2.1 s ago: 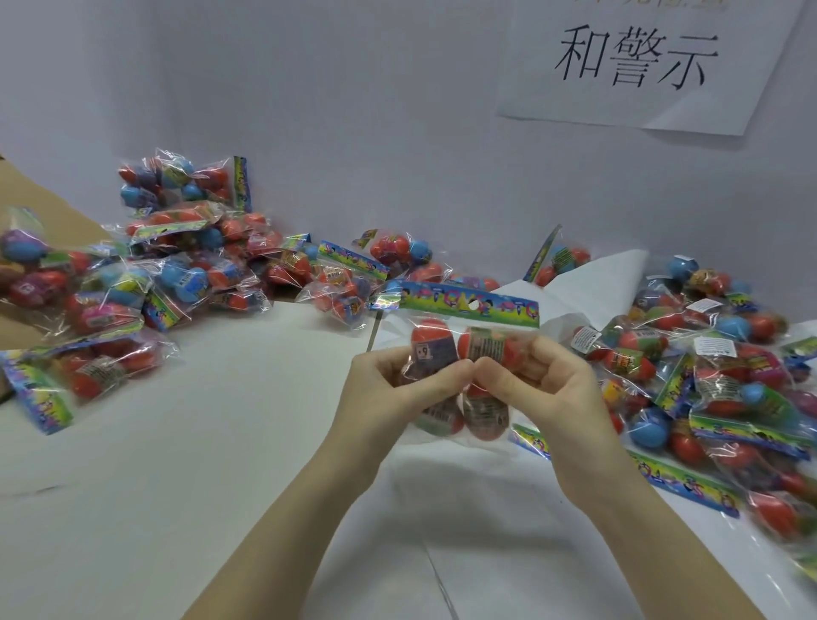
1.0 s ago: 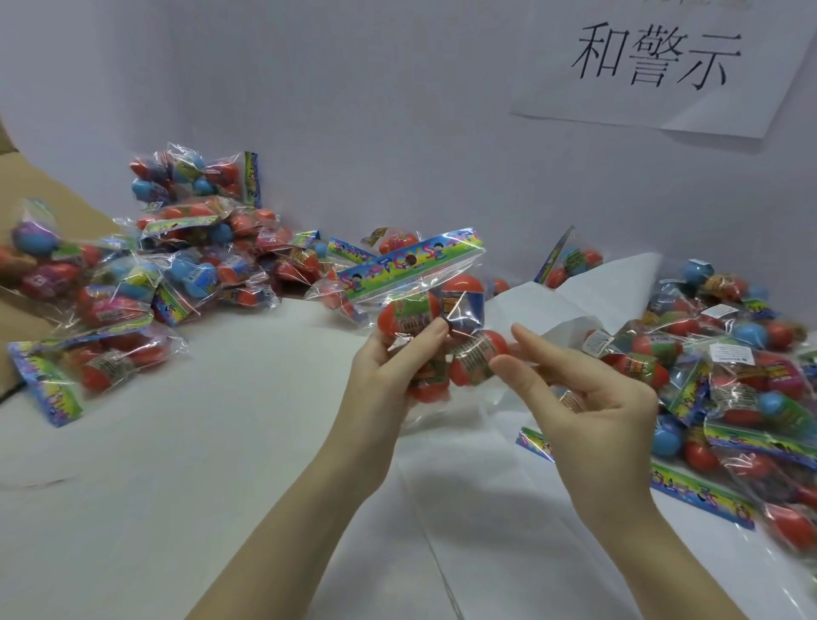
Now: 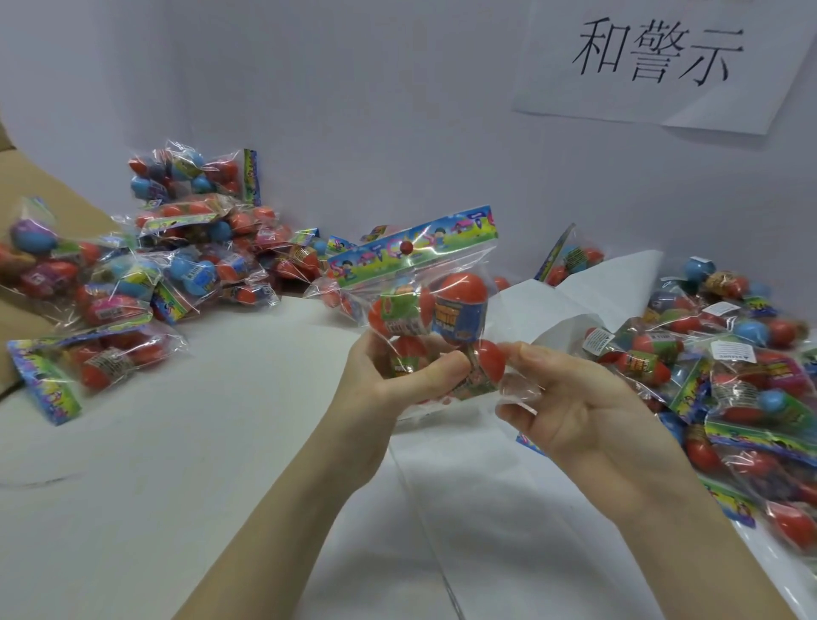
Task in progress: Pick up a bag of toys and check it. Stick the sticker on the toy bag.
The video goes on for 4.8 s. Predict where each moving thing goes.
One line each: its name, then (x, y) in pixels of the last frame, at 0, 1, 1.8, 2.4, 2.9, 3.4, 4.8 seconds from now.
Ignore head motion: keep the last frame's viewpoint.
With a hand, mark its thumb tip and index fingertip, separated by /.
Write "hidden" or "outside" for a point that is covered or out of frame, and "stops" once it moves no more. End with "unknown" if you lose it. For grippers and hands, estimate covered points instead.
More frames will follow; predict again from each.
bag of red toy eggs with green and blue wrappers: (431, 313) (455, 309) (428, 318) (487, 301) (324, 282) (388, 319) (391, 310)
white sticker backing strip: (485, 467) (485, 467) (485, 467) (485, 467) (485, 467) (466, 456) (472, 454)
left hand: (464, 372)/(460, 333) (415, 295)/(479, 299) (480, 346)/(481, 332) (463, 312)/(409, 294) (356, 293)/(371, 284) (416, 333)/(430, 319) (421, 333)/(438, 308)
right hand: (526, 362)/(481, 355) (436, 385)/(487, 311) (507, 344)/(507, 319) (547, 326)/(526, 314) (496, 350)/(499, 342) (462, 393)/(462, 370) (459, 372)/(461, 346)

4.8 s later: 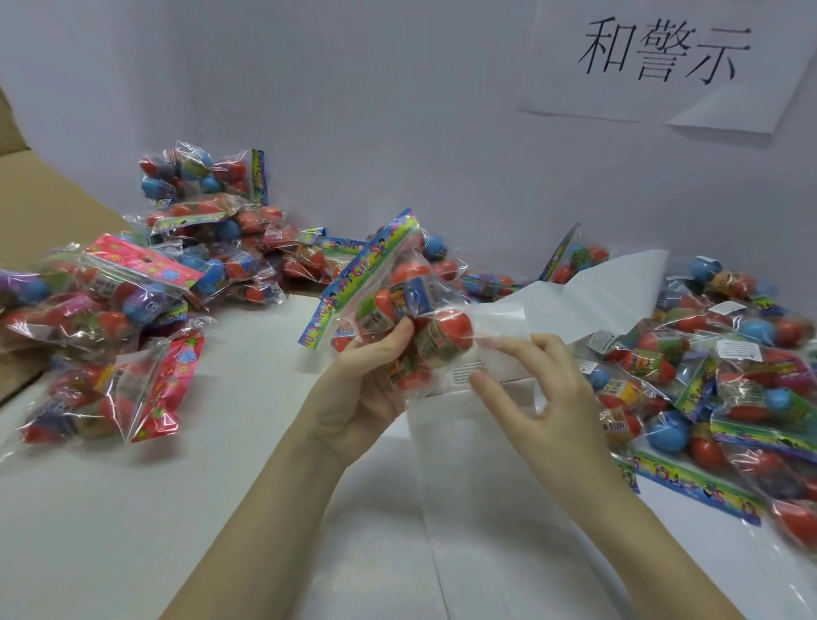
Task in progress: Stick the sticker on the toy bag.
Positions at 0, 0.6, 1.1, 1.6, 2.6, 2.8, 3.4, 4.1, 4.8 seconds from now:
bag of red toy eggs with green and blue wrappers: (398, 307) (409, 317) (408, 323) (412, 318) (386, 314) (385, 294) (440, 327) (431, 315) (484, 289)
white warning sticker: (467, 375) (468, 379) (454, 387) (455, 391) (552, 349) (578, 338) (502, 366) (491, 355) (517, 349)
left hand: (428, 330)/(445, 306) (420, 328)/(439, 307) (417, 325)/(435, 303) (421, 327)/(441, 308) (418, 324)/(412, 306) (417, 310)/(408, 298) (467, 342)/(477, 334) (480, 362)/(461, 329) (505, 348)/(441, 305)
right hand: (465, 369)/(467, 343) (485, 378)/(470, 358) (485, 375)/(479, 367) (481, 383)/(488, 378) (494, 384)/(509, 370) (561, 346)/(570, 330) (498, 367)/(488, 356) (489, 358)/(525, 307) (546, 319)/(530, 300)

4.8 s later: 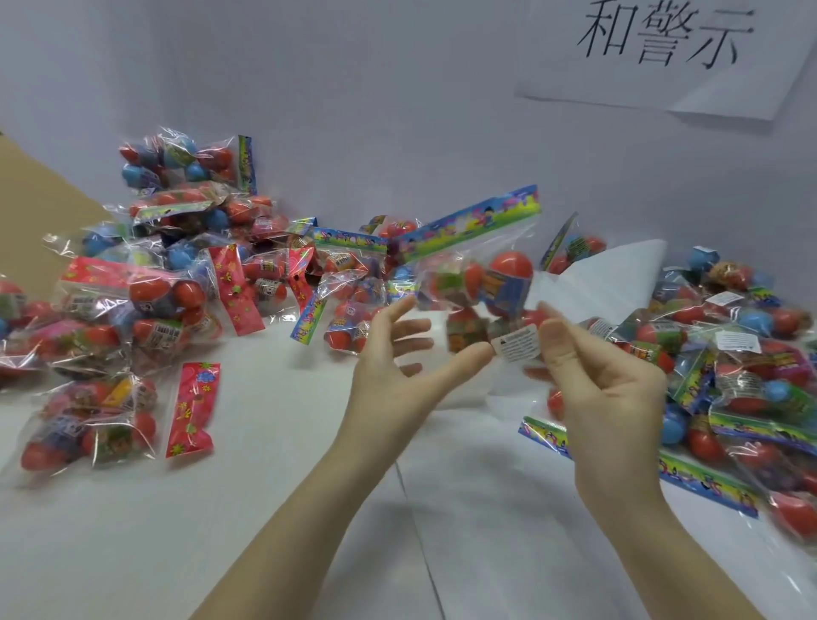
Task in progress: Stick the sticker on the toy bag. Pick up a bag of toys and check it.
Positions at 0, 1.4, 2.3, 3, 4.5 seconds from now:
bag of red toy eggs with green and blue wrappers: (483, 281) (435, 298) (449, 300) (760, 259) (745, 301)
bag of red toy eggs with orange, pink and blue wrappers: (337, 317) (337, 317) (337, 317) (337, 317) (468, 329)
left hand: (505, 342)/(437, 298) (486, 351)/(453, 312) (467, 357)/(469, 330) (393, 294)/(396, 308) (498, 362)/(498, 349)
right hand: (547, 312)/(529, 292) (507, 329)/(520, 331) (545, 351)/(518, 326) (710, 262)/(621, 259) (487, 391)/(469, 345)

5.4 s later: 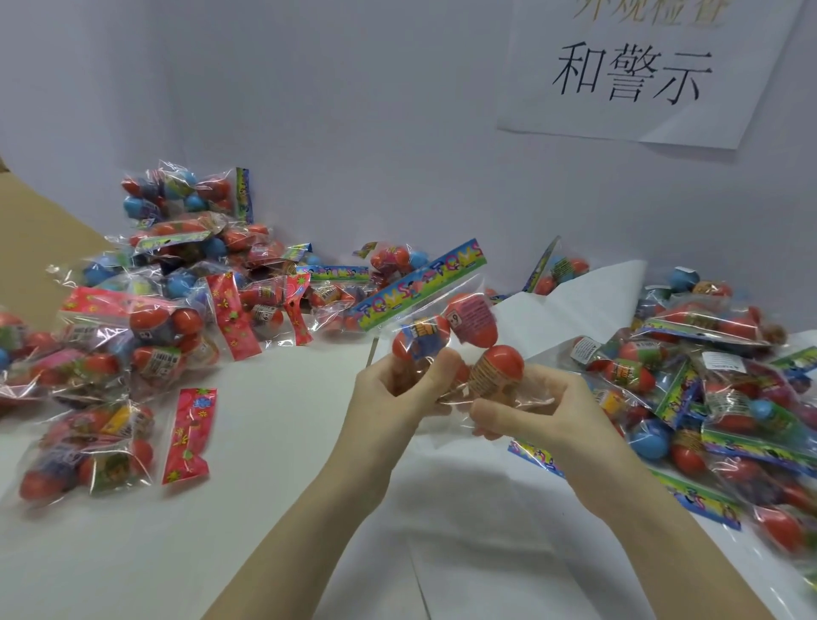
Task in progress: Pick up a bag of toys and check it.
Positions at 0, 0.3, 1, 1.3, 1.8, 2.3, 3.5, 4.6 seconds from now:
bag of red toy eggs with orange, pink and blue wrappers: (444, 335) (435, 327) (459, 324) (460, 333) (479, 376) (354, 319) (395, 341) (379, 339)
white sticker backing strip: (466, 479) (466, 479) (466, 479) (466, 479) (466, 479) (466, 479) (455, 479) (436, 470)
white warning sticker: (396, 428) (396, 428) (396, 428) (396, 428) (396, 428) (396, 428) (436, 400) hidden
left hand: (456, 352)/(464, 359) (443, 345)/(450, 346) (450, 374)/(450, 361) (449, 379)/(450, 366) (519, 398)/(504, 396) (355, 316)/(376, 321) (382, 328)/(420, 331) (374, 321)/(394, 323)
right hand: (455, 429)/(455, 381) (507, 375)/(485, 349) (524, 358)/(517, 335) (496, 352)/(479, 351) (473, 408)/(469, 387) (465, 395)/(486, 360) (449, 399)/(447, 377) (461, 423)/(463, 406)

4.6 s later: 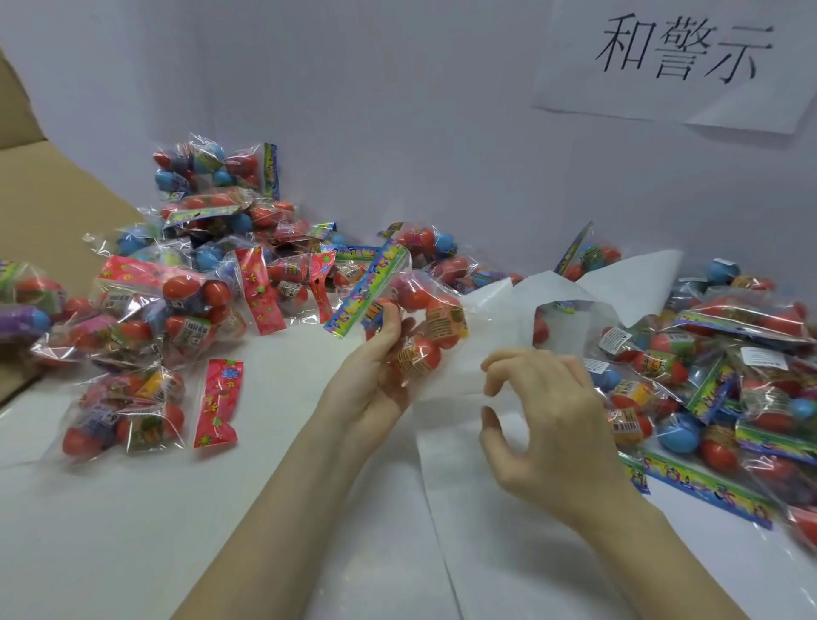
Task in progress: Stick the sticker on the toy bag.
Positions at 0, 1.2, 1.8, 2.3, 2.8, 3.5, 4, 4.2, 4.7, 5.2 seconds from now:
bag of red toy eggs with orange, pink and blue wrappers: (408, 317) (453, 320) (447, 312) (457, 314) (461, 309) (444, 320) (473, 386) (473, 413) (509, 412) (698, 271)
white sticker backing strip: (466, 447) (484, 451) stops
left hand: (402, 300)/(421, 303) (483, 352)/(470, 316) (492, 362)/(475, 315) (492, 371)/(480, 321) (489, 370)/(477, 314) (488, 307)/(484, 313) (493, 342)/(512, 378) (479, 361)/(505, 384) (499, 355)/(492, 376) (438, 279)/(462, 316)
right hand: (488, 405)/(490, 388) (511, 362)/(505, 321) (504, 355)/(537, 299) (542, 333)/(496, 328) (521, 376)/(503, 343) (465, 384)/(465, 363) (501, 362)/(471, 354) (489, 376)/(463, 356) (525, 392)/(504, 383) (720, 277)/(686, 273)

